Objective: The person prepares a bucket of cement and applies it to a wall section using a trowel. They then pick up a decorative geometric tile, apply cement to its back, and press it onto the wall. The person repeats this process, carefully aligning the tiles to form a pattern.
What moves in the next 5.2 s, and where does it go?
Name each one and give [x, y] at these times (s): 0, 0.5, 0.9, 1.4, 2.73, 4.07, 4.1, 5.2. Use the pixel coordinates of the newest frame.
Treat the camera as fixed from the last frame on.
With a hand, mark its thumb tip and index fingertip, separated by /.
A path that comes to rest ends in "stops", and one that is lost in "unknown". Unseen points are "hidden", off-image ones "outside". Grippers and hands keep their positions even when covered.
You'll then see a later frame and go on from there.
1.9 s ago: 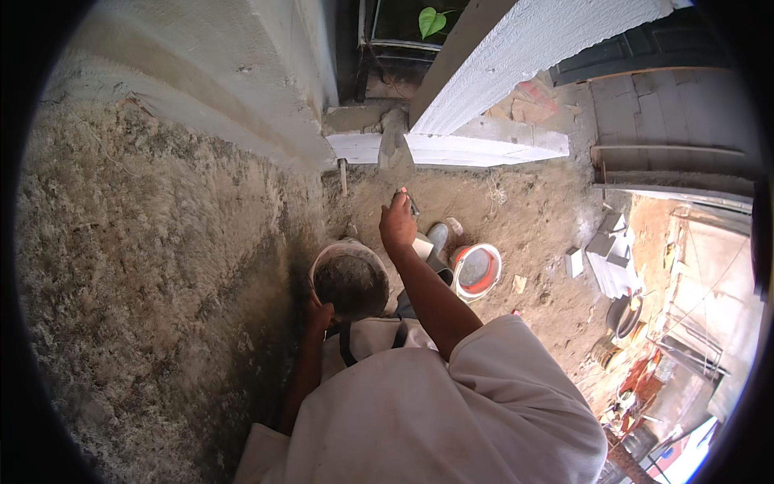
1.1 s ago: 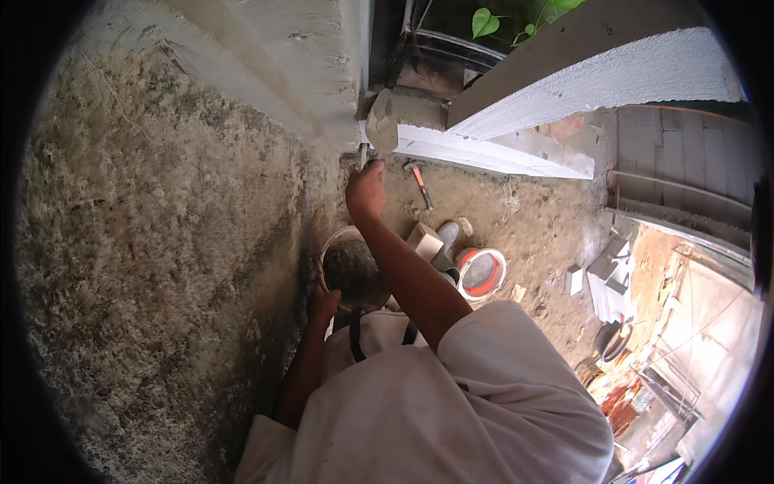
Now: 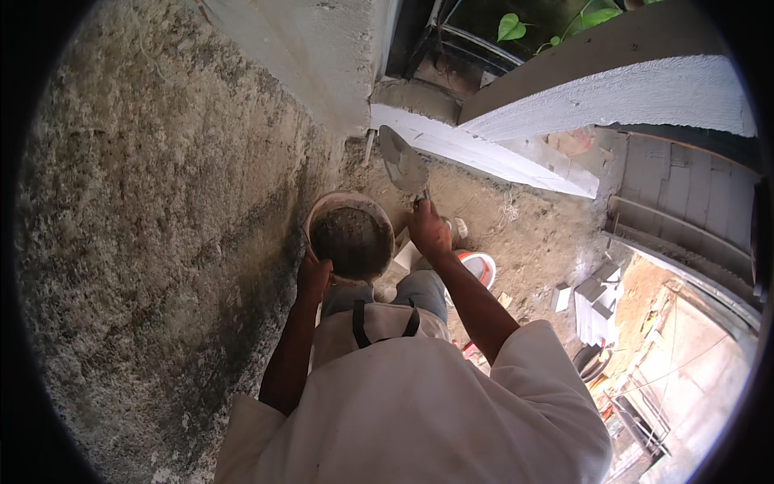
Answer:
bucket of cement: [348, 238] [384, 219] [375, 217] [347, 229] [351, 234] [408, 226] [409, 227] [347, 252]
trowel with wooden handle: [410, 177] [412, 223] [436, 246] [431, 165] [473, 175] [430, 256] [432, 255] [376, 111]
left hand: [328, 264]/[320, 252] [352, 238]/[333, 214] [339, 246]/[337, 233] [321, 253]/[310, 233] [325, 255]/[310, 229] [365, 245]/[361, 224] [364, 247]/[361, 227] [333, 281]/[328, 277]
right hand: [411, 214]/[420, 204] [438, 220]/[433, 215] [466, 263]/[460, 247] [393, 190]/[400, 193] [433, 194]/[429, 196] [471, 260]/[460, 250] [475, 263]/[463, 253] [387, 150]/[392, 139]

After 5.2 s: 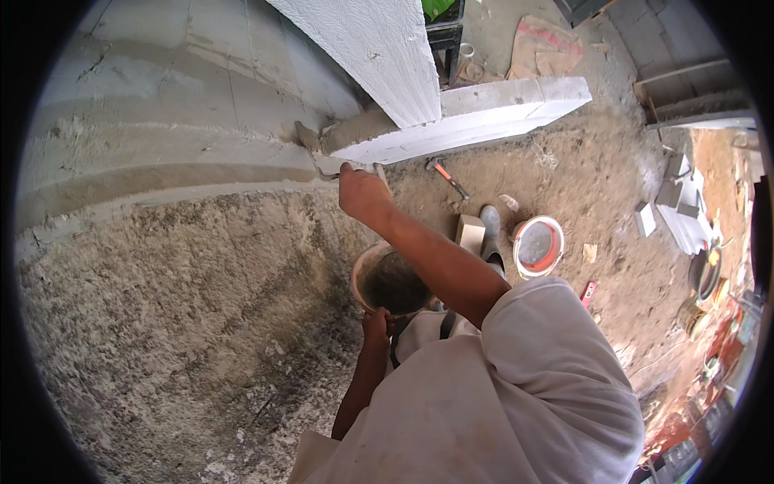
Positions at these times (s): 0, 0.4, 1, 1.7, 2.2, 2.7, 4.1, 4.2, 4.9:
bucket of cement: [389, 281] [384, 280] [373, 285] [397, 261] [384, 269] [374, 242] [384, 269] [386, 270] [377, 269]
trowel with wooden handle: [322, 167] [325, 176] [301, 177] [283, 175] [397, 239] [409, 264] [402, 171] [407, 168] [397, 165]
left hand: [387, 310]/[382, 309] [382, 305]/[379, 304] [374, 310]/[371, 309] [377, 304]/[373, 300] [380, 297]/[376, 294] [362, 270]/[346, 255] [376, 297]/[362, 284] [376, 300]/[361, 286] [368, 297]/[361, 290]
right hand: [349, 190]/[351, 177] [334, 218]/[336, 197] [314, 222]/[323, 207] [261, 204]/[264, 205] [438, 246]/[437, 234] [422, 243]/[421, 238] [382, 197]/[385, 202] [388, 191]/[390, 198] [381, 185]/[379, 195]

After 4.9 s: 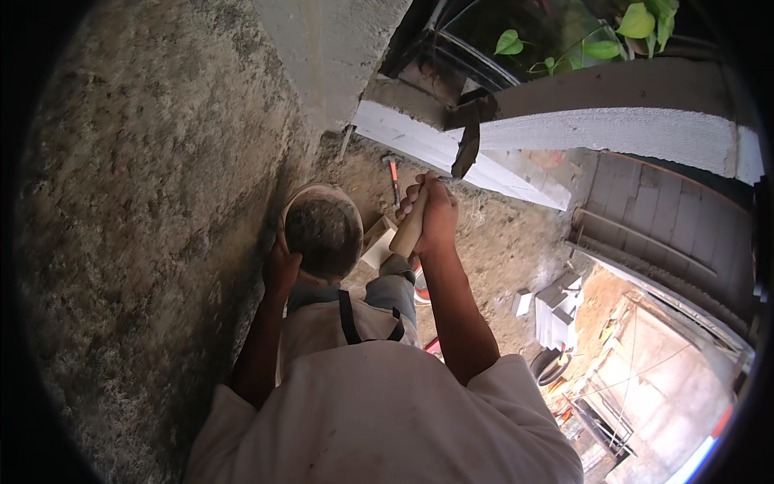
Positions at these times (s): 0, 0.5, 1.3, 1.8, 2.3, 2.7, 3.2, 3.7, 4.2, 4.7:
bucket of cement: [322, 234] [331, 235] [359, 230] [452, 232] [465, 227] [457, 222] stops
trowel with wooden handle: [456, 172] [438, 165] [414, 256] [437, 253] [466, 237] [456, 236] [456, 236] [456, 236] [456, 236] hidden
cream geometric tile block: [379, 243] [379, 243] [379, 243] [379, 243] [379, 243] [379, 243] [382, 249] [457, 306] [439, 311] [444, 333]
left hand: [297, 257]/[287, 244] [307, 257]/[292, 230] [324, 242]/[306, 217] [399, 230]/[397, 222] [436, 220]/[431, 216] [376, 220]/[367, 226] [375, 249]/[370, 250] [434, 346]/[436, 330] [440, 337]/[440, 309] [382, 269]/[376, 246]
right hand: [431, 176]/[420, 182] [414, 165]/[406, 170] [405, 271]/[401, 273] [427, 326]/[426, 325] [392, 259]/[393, 254] [398, 244]/[393, 248] [382, 260]/[381, 258] [498, 304]/[463, 294] [437, 336]/[479, 285] [461, 353]/[479, 310]

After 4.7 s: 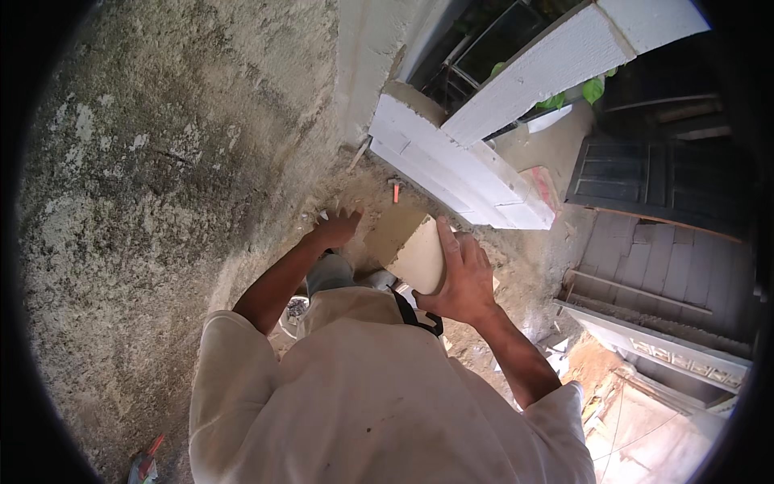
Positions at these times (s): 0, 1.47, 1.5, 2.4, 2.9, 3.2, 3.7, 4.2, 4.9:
cream geometric tile block: [409, 246] [430, 82] [430, 81] [440, 79] [440, 77] [440, 83] [432, 81] stops
left hand: [366, 199]/[366, 194] [407, 100]/[414, 103] [407, 99]/[415, 103] [424, 96]/[429, 101] [423, 97]/[426, 108] [423, 99]/[420, 115] [421, 99]/[419, 111] [417, 98]/[416, 109] [421, 104]/[420, 109]
right hand: [425, 293]/[445, 219] [426, 75]/[428, 17] [426, 74]/[428, 17] [442, 70]/[444, 20] [440, 69]/[440, 25] [437, 75]/[436, 34] [428, 76]/[425, 54] stops

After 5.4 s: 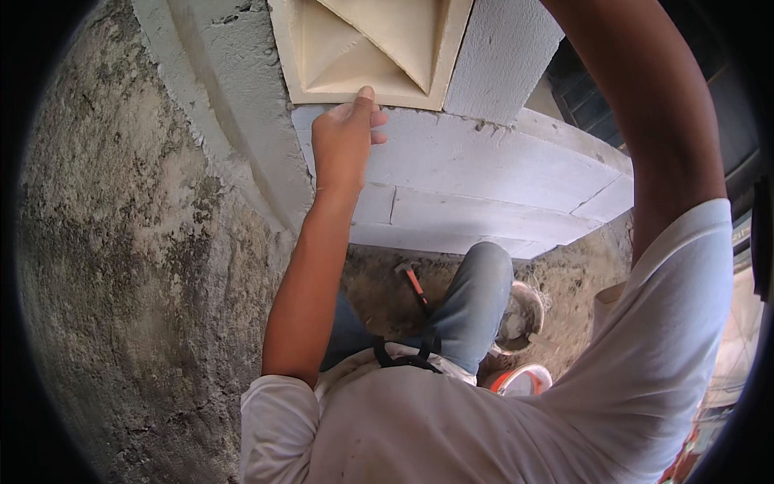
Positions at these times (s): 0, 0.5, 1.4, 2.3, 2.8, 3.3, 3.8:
cream geometric tile block: [366, 39] [372, 31] [368, 26] [373, 24] [372, 33] [361, 38] [364, 43]
left hand: [369, 88]/[374, 110] [372, 91]/[385, 112] [375, 90]/[390, 111] [305, 69]/[300, 70] outside outside outside

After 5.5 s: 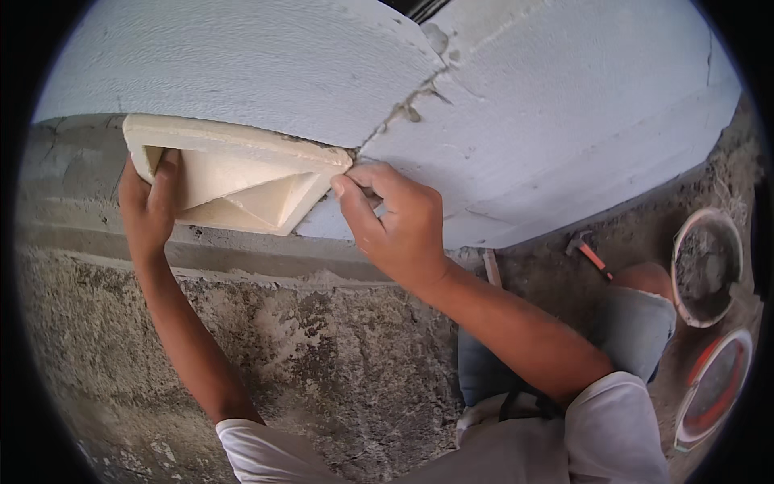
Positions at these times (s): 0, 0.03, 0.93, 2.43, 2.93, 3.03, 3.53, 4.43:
cream geometric tile block: [233, 175] [243, 186] [221, 178] [225, 208] [235, 183] [230, 186] [211, 195] [167, 311]
left hand: [179, 154]/[178, 137] [173, 163]/[173, 149] [137, 163]/[136, 149] [295, 220]/[270, 218] [305, 232]/[283, 211] [303, 234]/[284, 211] [289, 267]/[284, 244] [269, 315]/[304, 263]
right hand: [355, 188]/[359, 187] [348, 195]/[354, 194] [344, 217]/[339, 207] [183, 229]/[137, 230] [197, 168]/[170, 168] [193, 174]/[165, 175] [195, 194]/[143, 147] [210, 308]/[122, 268]

